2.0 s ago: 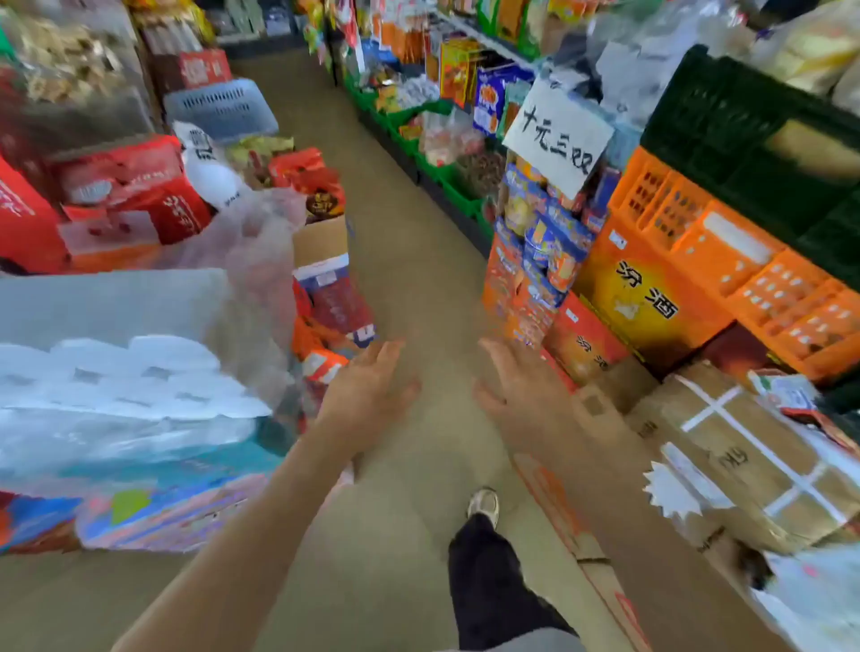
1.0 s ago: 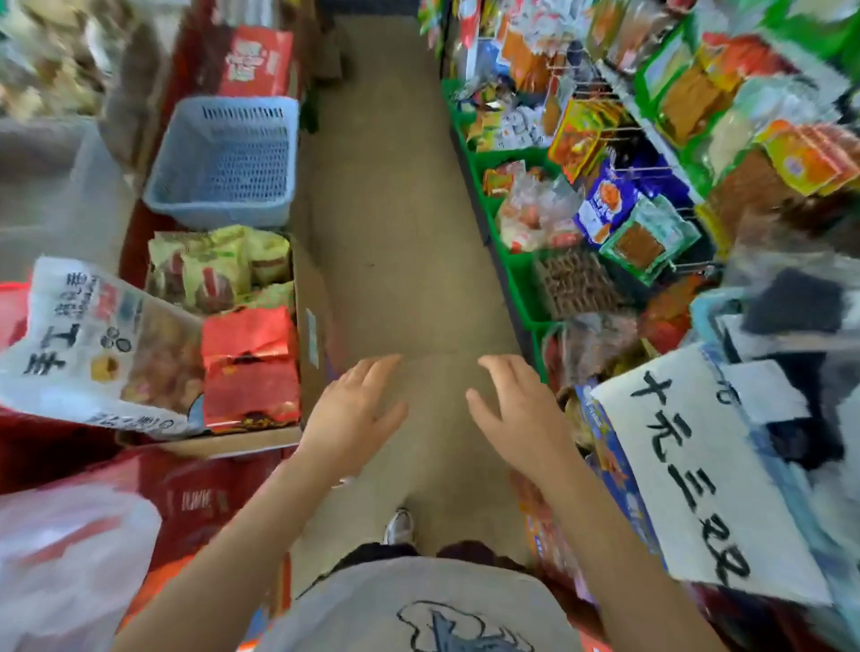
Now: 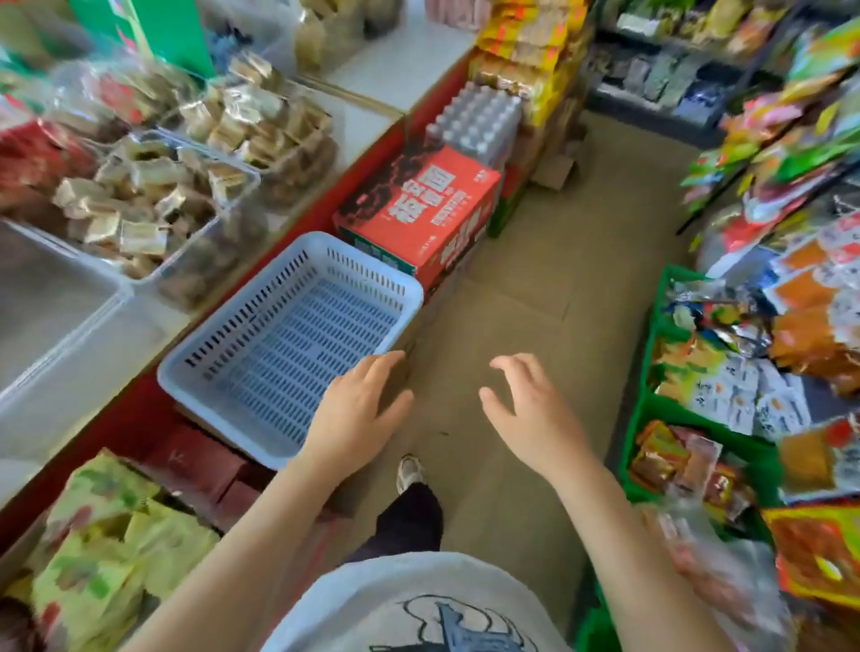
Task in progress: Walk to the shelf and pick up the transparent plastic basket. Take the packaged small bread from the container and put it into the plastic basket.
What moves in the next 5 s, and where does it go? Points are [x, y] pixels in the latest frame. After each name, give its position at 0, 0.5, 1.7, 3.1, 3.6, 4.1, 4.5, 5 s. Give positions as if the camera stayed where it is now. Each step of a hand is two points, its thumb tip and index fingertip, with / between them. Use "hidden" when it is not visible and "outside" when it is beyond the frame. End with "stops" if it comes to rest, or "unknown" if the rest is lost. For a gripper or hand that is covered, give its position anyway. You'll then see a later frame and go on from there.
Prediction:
small wrapped bread packet: hidden [390, 157] hidden hidden [127, 290] [148, 286] [140, 282] [134, 283]
small wrapped bread packet: hidden [401, 154] hidden hidden [173, 273] [172, 245] [175, 243] [183, 256]
left hand: [412, 389]/[395, 355] [347, 183]/[330, 166] [238, 140]/[201, 140] [114, 230]/[91, 238] [154, 276]/[135, 278] [139, 262]/[144, 266] [140, 261]/[65, 270] [145, 260]/[148, 271]
right hand: [484, 386]/[490, 362] [398, 182]/[398, 170] [258, 107]/[254, 101] [130, 209]/[154, 205] [157, 254]/[156, 261] [139, 215]/[144, 236] [149, 226]/[140, 226] [143, 228]/[146, 244]

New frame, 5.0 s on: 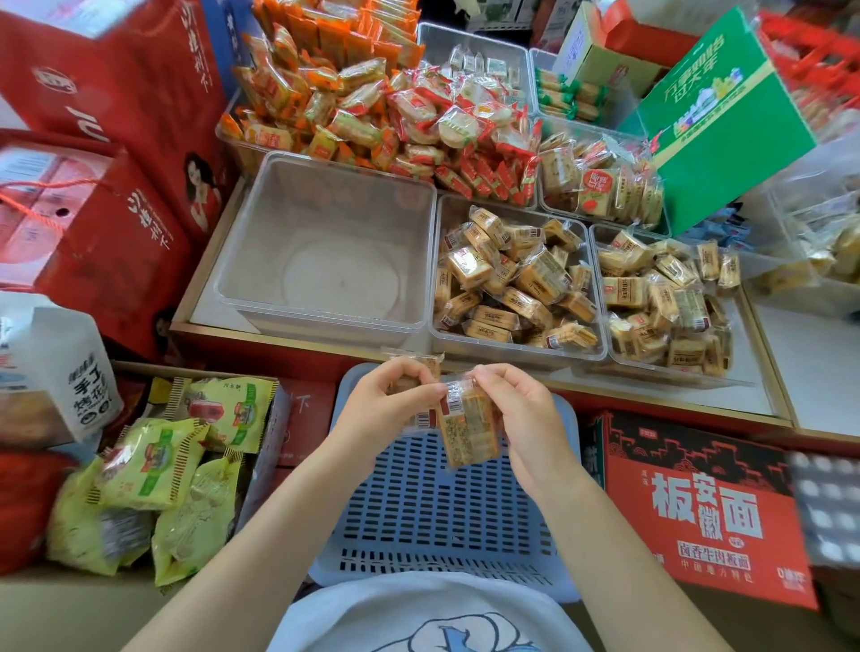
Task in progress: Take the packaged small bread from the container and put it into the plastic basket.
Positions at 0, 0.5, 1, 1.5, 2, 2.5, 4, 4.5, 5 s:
small wrapped bread packet: [417, 390] [421, 399] [430, 399] [409, 392] [412, 373] [370, 338] [330, 301] stops
small wrapped bread packet: [469, 422] [474, 417] [466, 387] [492, 387] [485, 370] [439, 334] [344, 285] stops
small wrapped bread packet: [468, 265] [468, 265] [468, 265] [468, 265] [468, 265] [468, 265] [468, 265] [465, 263] [479, 301]
left hand: [444, 388]/[435, 391] [436, 373]/[433, 387] [443, 375]/[459, 369] [439, 349]/[431, 363] [390, 328]/[431, 355] [368, 306]/[380, 314] [450, 302]/[426, 255] [452, 295]/[428, 251] [484, 303]/[472, 274]
right hand: [477, 368]/[462, 378] [487, 354]/[475, 368] [463, 357]/[466, 356] [480, 339]/[472, 359] [510, 328]/[458, 348] [435, 305]/[420, 314] [468, 267]/[475, 277] [466, 275]/[468, 275] [491, 296]/[481, 292]

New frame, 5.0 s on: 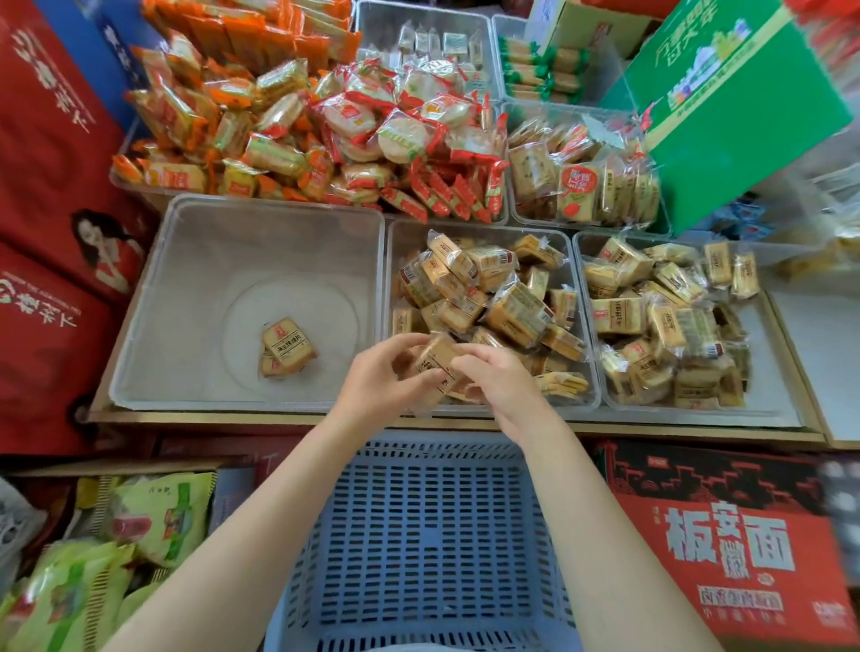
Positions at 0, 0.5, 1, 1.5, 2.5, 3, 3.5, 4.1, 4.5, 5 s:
small wrapped bread packet: [438, 363] [429, 381] [429, 381] [430, 379] [354, 476] [348, 498] [350, 527] [336, 494] [353, 490] [360, 477]
small wrapped bread packet: [492, 340] [499, 347] [492, 349] [487, 346] [386, 503] [381, 532] [383, 547] [358, 506] [386, 480] [425, 478]
left hand: [442, 371]/[427, 330] [435, 377]/[421, 369] [434, 376]/[420, 369] [435, 379]/[426, 367] [402, 511]/[367, 401] [396, 532]/[388, 464] [382, 483]/[390, 481] [335, 444]/[348, 444] [355, 441]/[374, 438] [369, 484]/[372, 432]
right hand: [451, 359]/[439, 353] [496, 361]/[506, 333] [508, 354]/[510, 355] [505, 358]/[499, 360] [407, 456]/[405, 444] [413, 472]/[403, 480] [405, 466]/[407, 468] [370, 484]/[383, 454] [341, 513]/[402, 434] [410, 446]/[429, 390]

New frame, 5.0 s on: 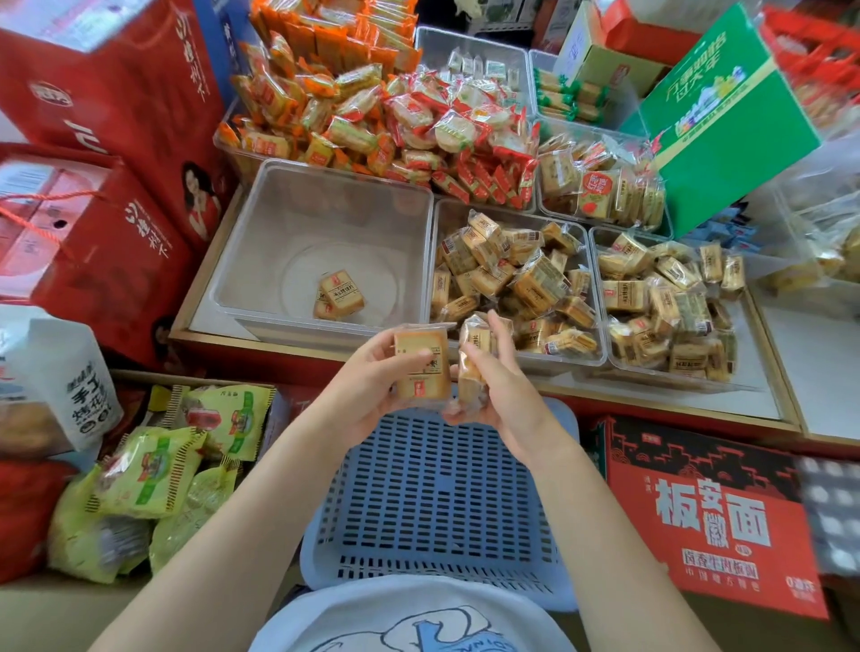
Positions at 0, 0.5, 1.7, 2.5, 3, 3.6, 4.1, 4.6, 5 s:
small wrapped bread packet: [421, 363] [420, 379] [418, 355] [421, 371] [408, 360] [403, 359] [356, 320] [335, 283] [352, 296]
small wrapped bread packet: [474, 363] [468, 393] [475, 397] [475, 374] [444, 373] [439, 370] [395, 317] [379, 283] [397, 309]
left hand: [435, 356]/[431, 333] [443, 353]/[441, 342] [417, 342]/[395, 322] [439, 356]/[424, 357] [444, 367]/[427, 354] [440, 370]/[419, 345] [376, 307]/[373, 314] [338, 284]/[317, 251] [391, 282]/[388, 267]
right hand: [464, 338]/[477, 306] [448, 338]/[446, 350] [453, 349]/[454, 350] [467, 334]/[474, 339] [464, 342]/[454, 339] [466, 323]/[460, 330] [389, 304]/[393, 314] [373, 286]/[382, 289] [454, 268]/[450, 267]

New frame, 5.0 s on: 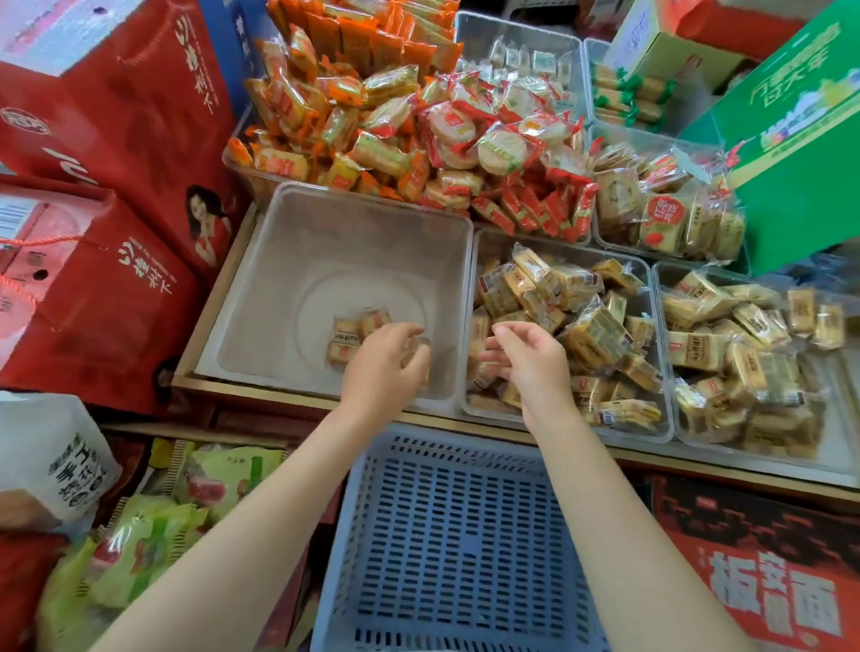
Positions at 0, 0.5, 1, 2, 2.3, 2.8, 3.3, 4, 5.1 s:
small wrapped bread packet: [378, 346] [402, 365] stops
small wrapped bread packet: [531, 402] [531, 402] [530, 402] [466, 449] [459, 507] [442, 542] [436, 565] [444, 578] [455, 516]
small wrapped bread packet: [536, 382] [536, 382] [530, 379] [513, 435] [520, 496] [522, 556] [513, 555] [511, 566] [504, 527]
left hand: [424, 344]/[419, 321] [520, 380]/[477, 318] [527, 397]/[482, 319] [475, 426]/[480, 414] [481, 485]/[478, 463] [469, 490]/[465, 473] [459, 477]/[453, 504] [510, 519]/[473, 489] [457, 464]/[479, 467]
right hand: [500, 330]/[495, 328] [532, 382]/[548, 367] [518, 389]/[532, 373] [512, 444]/[498, 435] [521, 483]/[507, 463] [508, 500]/[522, 504] [510, 481]/[510, 504] [500, 484]/[489, 504] [469, 495]/[480, 457]

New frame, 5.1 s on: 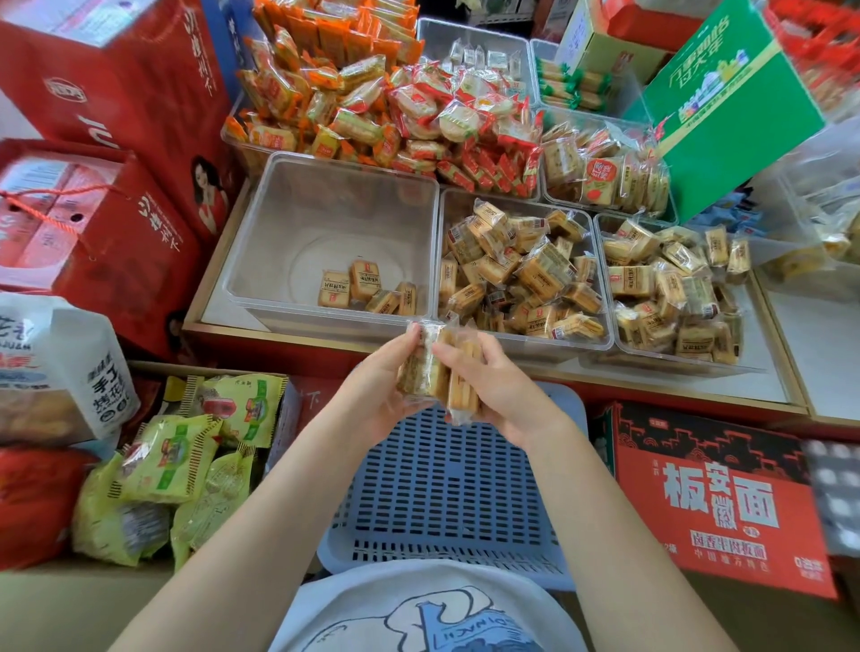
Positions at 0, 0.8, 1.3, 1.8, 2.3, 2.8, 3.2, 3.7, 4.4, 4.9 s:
small wrapped bread packet: [425, 363] [405, 326] [381, 339] [427, 405] [427, 406] [500, 457] [516, 463] [513, 443] [514, 382] [413, 297]
small wrapped bread packet: [464, 375] [471, 393] [471, 397] [446, 380] [452, 382] [504, 419] [511, 426] [535, 415] [550, 357] [465, 272]
left hand: [425, 328]/[444, 340] [423, 336]/[427, 331] [407, 346]/[392, 335] [438, 374]/[456, 387] [458, 388]/[461, 383] [515, 429]/[513, 428] [526, 433]/[512, 431] [547, 416]/[515, 417] [560, 394]/[508, 374] [422, 306]/[382, 297]
right hand: [433, 342]/[446, 338] [434, 349]/[439, 354] [437, 354]/[441, 360] [448, 323]/[430, 325] [472, 400]/[477, 403] [540, 433]/[539, 449] [553, 433]/[562, 437] [566, 396]/[547, 399] [554, 355]/[532, 358] [468, 285]/[463, 285]

